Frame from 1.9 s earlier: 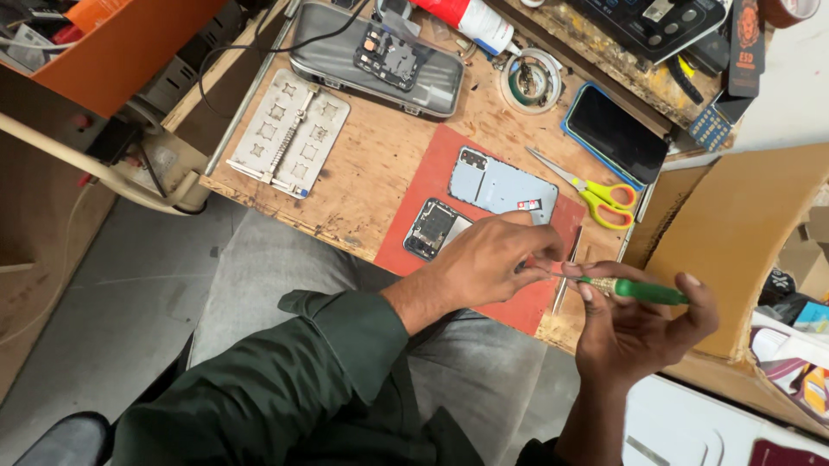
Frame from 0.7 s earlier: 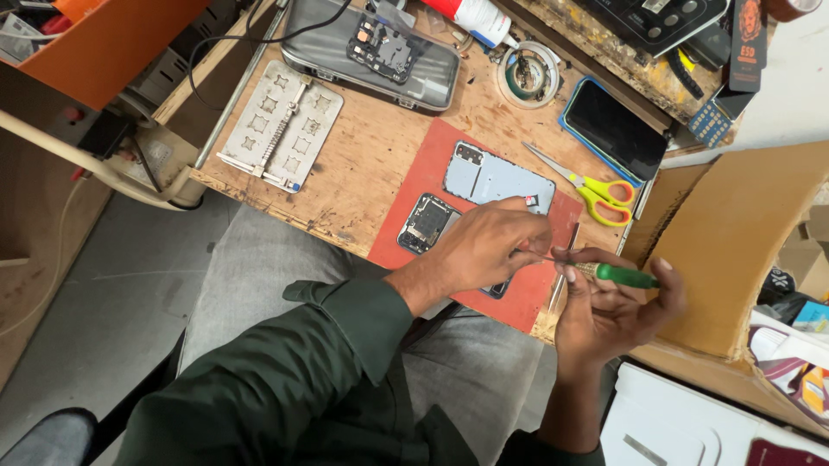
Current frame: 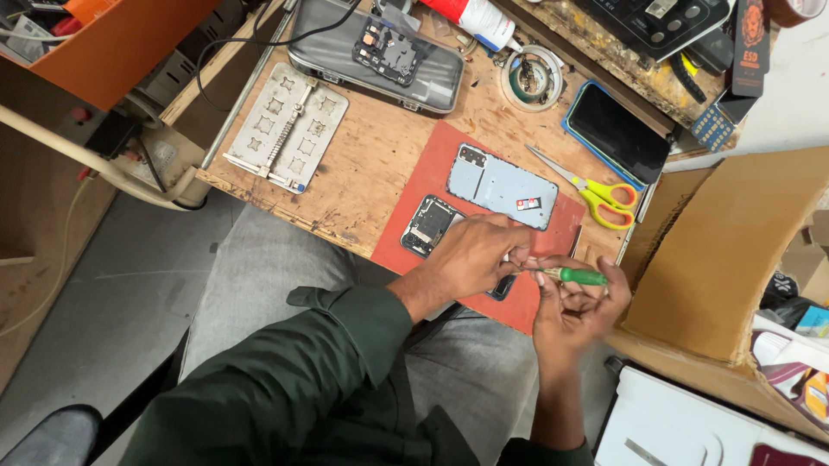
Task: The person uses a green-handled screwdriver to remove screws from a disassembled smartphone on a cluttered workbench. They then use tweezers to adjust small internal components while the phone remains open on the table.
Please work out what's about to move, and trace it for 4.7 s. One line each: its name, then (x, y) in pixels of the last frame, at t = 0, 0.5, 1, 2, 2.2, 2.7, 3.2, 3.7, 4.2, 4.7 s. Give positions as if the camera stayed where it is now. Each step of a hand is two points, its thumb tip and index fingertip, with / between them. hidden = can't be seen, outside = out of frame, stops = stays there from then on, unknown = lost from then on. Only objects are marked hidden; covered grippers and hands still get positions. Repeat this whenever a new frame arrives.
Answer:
green-handled screwdriver: (562, 274) (556, 277) (566, 277) (578, 274) (582, 276) (583, 282) (578, 280) (576, 275) (571, 273) (563, 274)
left hand: (521, 266)/(517, 253) (509, 276)/(512, 262) (495, 283)/(503, 264) (490, 288)/(506, 264) (506, 280)/(513, 262) (507, 268)/(520, 241) (512, 274)/(516, 258) (507, 267)/(516, 253) (506, 269)/(511, 259) (510, 273)/(513, 259)
right hand: (542, 272)/(601, 258) (536, 273)/(595, 257) (544, 276)/(615, 258) (557, 268)/(632, 262) (562, 271)/(637, 266) (563, 276)/(640, 277) (555, 271)/(643, 276) (554, 270)/(634, 263) (550, 271)/(628, 256) (548, 275)/(606, 259)

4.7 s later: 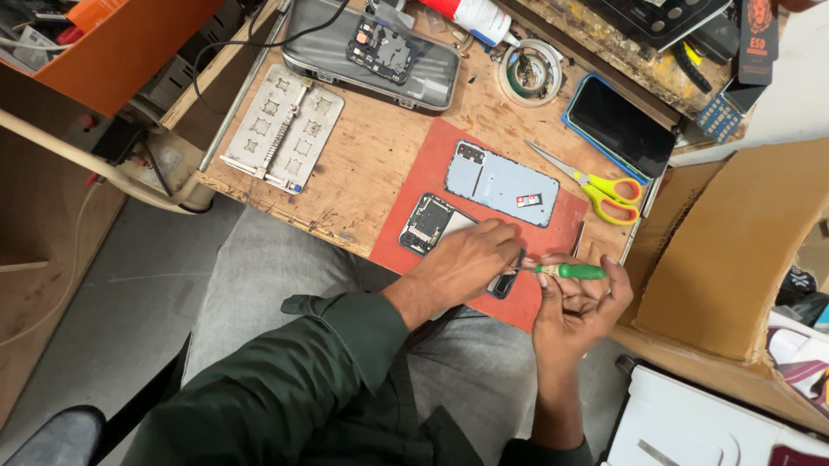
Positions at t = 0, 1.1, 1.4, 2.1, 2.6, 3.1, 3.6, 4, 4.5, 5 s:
green-handled screwdriver: (561, 271) (554, 272) (552, 273) (552, 274) (553, 273) (549, 273) (551, 271) (547, 268) (571, 272) (590, 278)
left hand: (509, 270)/(511, 256) (495, 286)/(509, 261) (498, 290)/(508, 262) (498, 293)/(508, 263) (498, 291)/(509, 260) (498, 290)/(510, 261) (497, 289)/(508, 260) (497, 287)/(508, 262) (504, 282)/(503, 272) (515, 279)/(515, 254)
right hand: (546, 271)/(604, 254) (540, 273)/(592, 258) (539, 273)/(590, 261) (539, 275)/(591, 262) (541, 275)/(593, 261) (537, 275)/(588, 260) (539, 272)/(589, 256) (547, 273)/(583, 253) (573, 276)/(626, 263) (598, 276)/(654, 268)

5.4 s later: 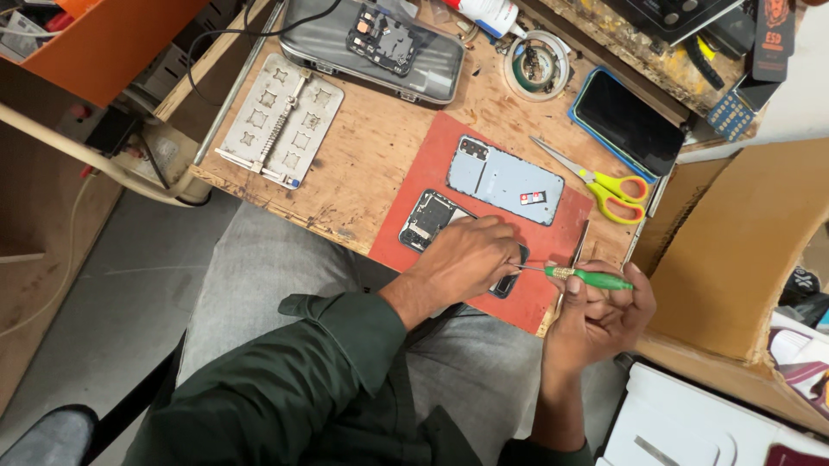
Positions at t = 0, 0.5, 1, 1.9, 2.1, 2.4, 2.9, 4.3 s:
green-handled screwdriver: (575, 274) (579, 274) (575, 273) (578, 275) (573, 273) (567, 275) (564, 272) (550, 273)
left hand: (513, 271)/(511, 261) (512, 268)/(507, 262) (513, 272)/(507, 263) (515, 272)/(508, 262) (515, 273)/(508, 263) (513, 275)/(508, 264) (488, 269)/(511, 263) (480, 274)/(509, 267)
right hand: (574, 277)/(626, 269) (580, 275)/(629, 269) (578, 275)/(628, 260) (581, 278)/(636, 266) (577, 276)/(628, 257) (555, 275)/(615, 267) (553, 271)/(606, 260) (540, 275)/(584, 267)

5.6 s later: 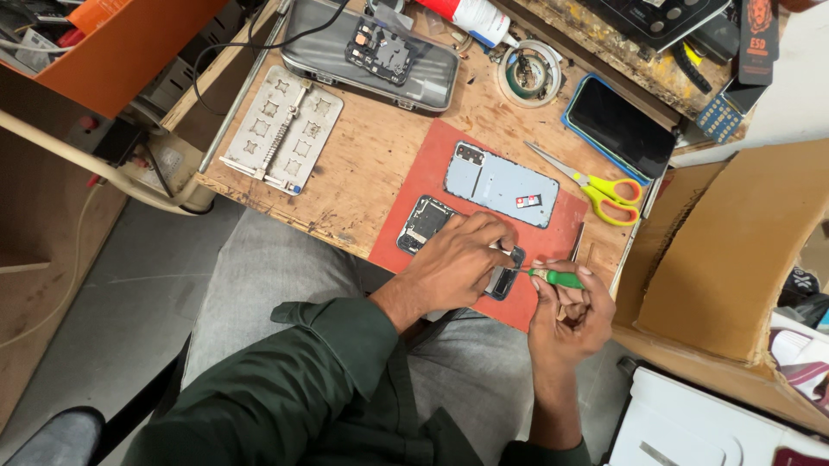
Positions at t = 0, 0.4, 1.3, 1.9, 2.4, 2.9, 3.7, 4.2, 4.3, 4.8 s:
right hand: (539, 279)/(582, 268) (539, 279)/(584, 269) (541, 281)/(591, 270) (542, 280)/(589, 268) (542, 277)/(588, 266) (540, 277)/(583, 266) (535, 273)/(564, 266) (535, 277)/(561, 269) (534, 277)/(560, 271) (539, 277)/(575, 270)

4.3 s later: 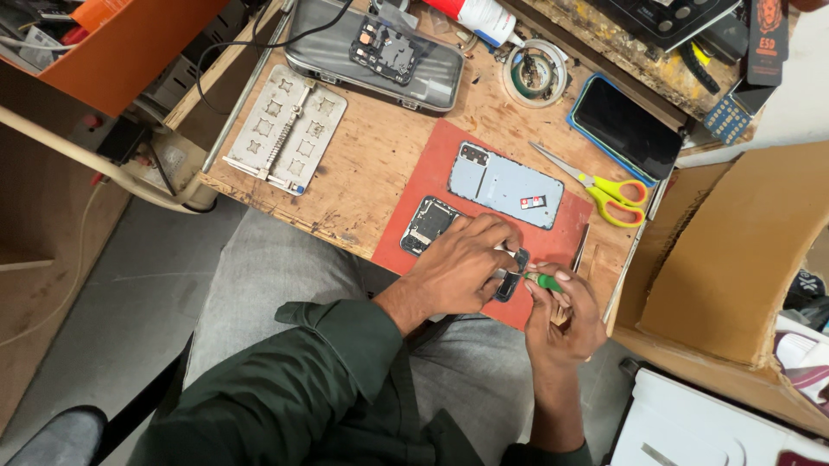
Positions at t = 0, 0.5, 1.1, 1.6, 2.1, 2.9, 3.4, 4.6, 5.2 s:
green-handled screwdriver: (539, 278) (547, 279) (547, 279) (547, 279) (547, 276) (543, 275) (557, 279) (559, 288) (566, 289)
left hand: (492, 284)/(509, 273) (493, 283)/(509, 271) (492, 283)/(510, 271) (490, 286)/(510, 271) (492, 283)/(510, 271) (495, 282)/(511, 270) (509, 278)/(508, 275) (502, 276)/(504, 266) (496, 287)/(515, 269)
right hand: (537, 278)/(563, 273) (542, 278)/(579, 272) (544, 279)/(577, 270) (543, 278)/(577, 269) (540, 276)/(575, 266) (539, 277)/(571, 264) (547, 282)/(597, 272) (523, 286)/(631, 286) (536, 282)/(639, 294)

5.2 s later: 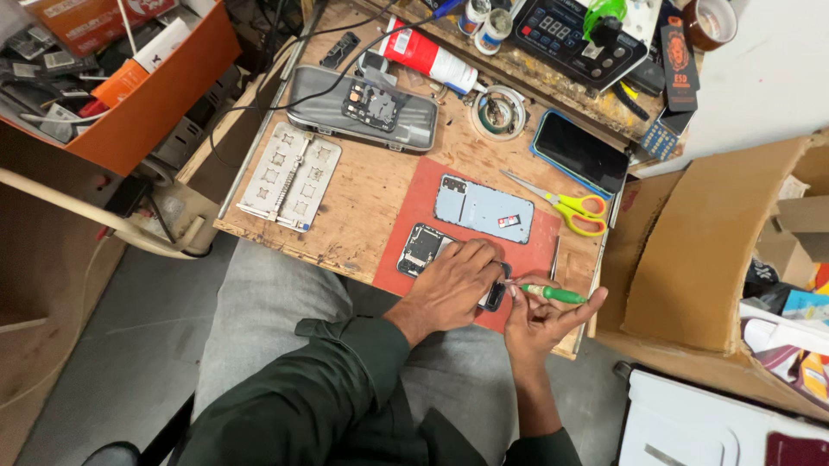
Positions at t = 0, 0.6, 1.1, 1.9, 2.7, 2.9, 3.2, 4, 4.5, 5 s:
green-handled screwdriver: (544, 291) (548, 286) (566, 296) (556, 293) (558, 289) (559, 289) (551, 289) (583, 288) (546, 286) (542, 287)
left hand: (483, 294)/(498, 276) (484, 288)/(494, 274) (494, 293)/(497, 282) (492, 282)/(495, 261) (505, 267)/(508, 259) (510, 276)/(511, 266) (500, 274)/(506, 266) (525, 263)/(536, 247) (505, 272)/(505, 264) (499, 284)/(499, 286)
right hand: (518, 289)/(604, 290) (516, 283)/(610, 283) (532, 286)/(627, 290) (520, 290)/(616, 286) (529, 284)/(607, 282) (532, 286)/(609, 280) (525, 289)/(599, 276) (553, 280)/(637, 290) (528, 288)/(586, 269) (522, 289)/(582, 270)

